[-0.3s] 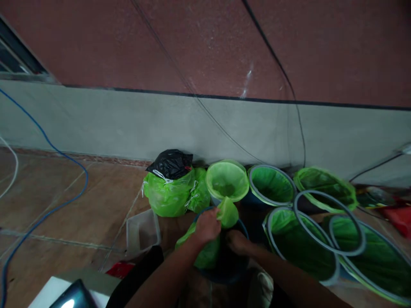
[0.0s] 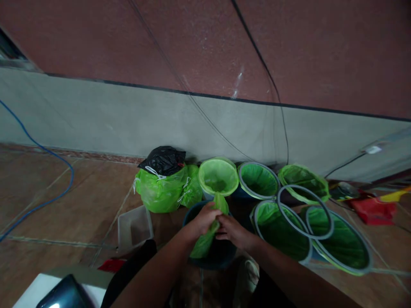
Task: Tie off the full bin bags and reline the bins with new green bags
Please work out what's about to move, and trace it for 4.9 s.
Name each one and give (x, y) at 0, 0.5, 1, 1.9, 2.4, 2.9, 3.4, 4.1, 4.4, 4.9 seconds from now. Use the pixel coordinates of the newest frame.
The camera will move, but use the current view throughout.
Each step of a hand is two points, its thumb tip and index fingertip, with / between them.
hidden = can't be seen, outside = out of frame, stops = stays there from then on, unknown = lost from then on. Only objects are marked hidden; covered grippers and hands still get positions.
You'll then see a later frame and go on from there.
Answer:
green plastic bin bag: (209, 229) (209, 241) (215, 236) (211, 237) (212, 237) (212, 237) (210, 239) (212, 237) (212, 239) (210, 231)
left hand: (221, 214)/(222, 208) (211, 211)/(215, 211) (188, 207)/(190, 208) (200, 201)/(200, 195) (198, 198)/(199, 197) (209, 205)/(212, 202) (202, 205)/(201, 205) (210, 204)/(211, 200) (205, 204)/(207, 204) (192, 208)/(190, 207)
right hand: (216, 215)/(213, 219) (222, 221)/(221, 226) (243, 240)/(243, 229) (223, 208)/(221, 209) (228, 206)/(225, 208) (218, 205)/(212, 203) (216, 206)/(214, 203) (218, 201)/(217, 205) (217, 203)/(215, 203) (219, 209)/(222, 197)

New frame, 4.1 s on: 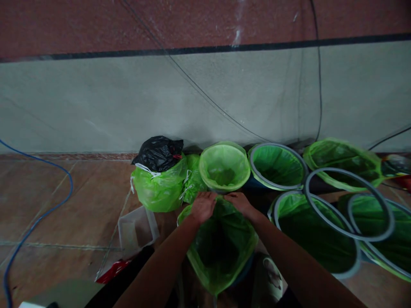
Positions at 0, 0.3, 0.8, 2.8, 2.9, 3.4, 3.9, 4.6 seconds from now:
green plastic bin bag: (219, 243) (219, 244) (216, 235) (208, 239) (209, 240) (212, 237) (221, 239) (219, 239)
left hand: (214, 202)/(216, 197) (209, 203)/(212, 201) (193, 209)/(191, 207) (203, 200)/(203, 199) (202, 200)/(202, 199) (180, 221)/(179, 223) (203, 198)/(204, 196) (197, 204)/(202, 205)
right hand: (225, 197)/(224, 202) (224, 201)/(222, 200) (226, 208)/(230, 192) (222, 207)/(219, 202) (221, 207)/(219, 200) (234, 207)/(241, 199) (229, 198)/(227, 201) (232, 207)/(233, 210)

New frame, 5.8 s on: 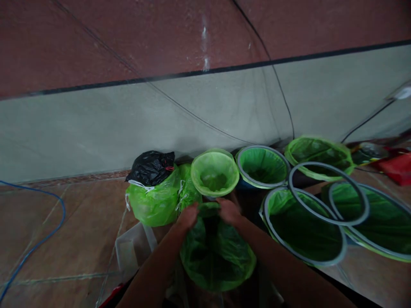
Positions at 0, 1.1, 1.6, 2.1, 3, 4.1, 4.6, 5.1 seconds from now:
green plastic bin bag: (216, 248) (211, 246) (210, 246) (209, 247) stops
left hand: (196, 212)/(198, 209) (194, 210)/(194, 207) (197, 213)/(198, 202) (195, 209)/(198, 209) (209, 208)/(212, 208) (203, 205)/(208, 209) (208, 208)/(209, 208) (211, 208)/(215, 207)
right hand: (218, 210)/(214, 203) (225, 204)/(222, 210) (221, 202)/(219, 209) unknown

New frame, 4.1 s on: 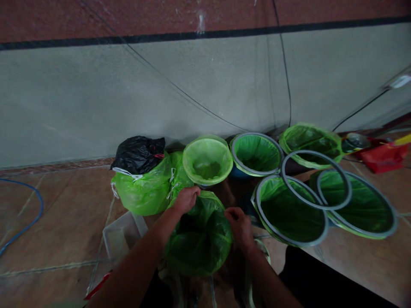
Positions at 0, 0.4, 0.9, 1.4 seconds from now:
left hand: (195, 194)/(200, 197) (200, 196)/(201, 197) (204, 196)/(207, 196) (188, 198)/(187, 181)
right hand: (227, 213)/(225, 214) (227, 207)/(224, 210) (214, 203)/(210, 201) (222, 209)/(220, 210)

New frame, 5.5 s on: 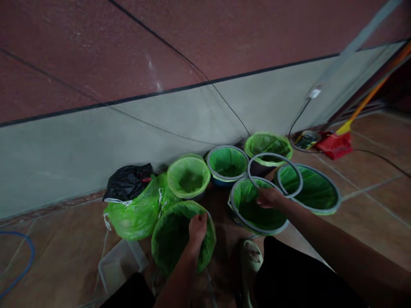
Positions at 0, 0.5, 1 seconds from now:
grey plastic bin ring: (275, 175) (276, 176) (240, 161)
left hand: (204, 215)/(206, 223) (207, 216)/(205, 220) (184, 212)/(191, 221)
right hand: (257, 189)/(253, 194) (267, 191)/(266, 190) (252, 188)/(253, 188)

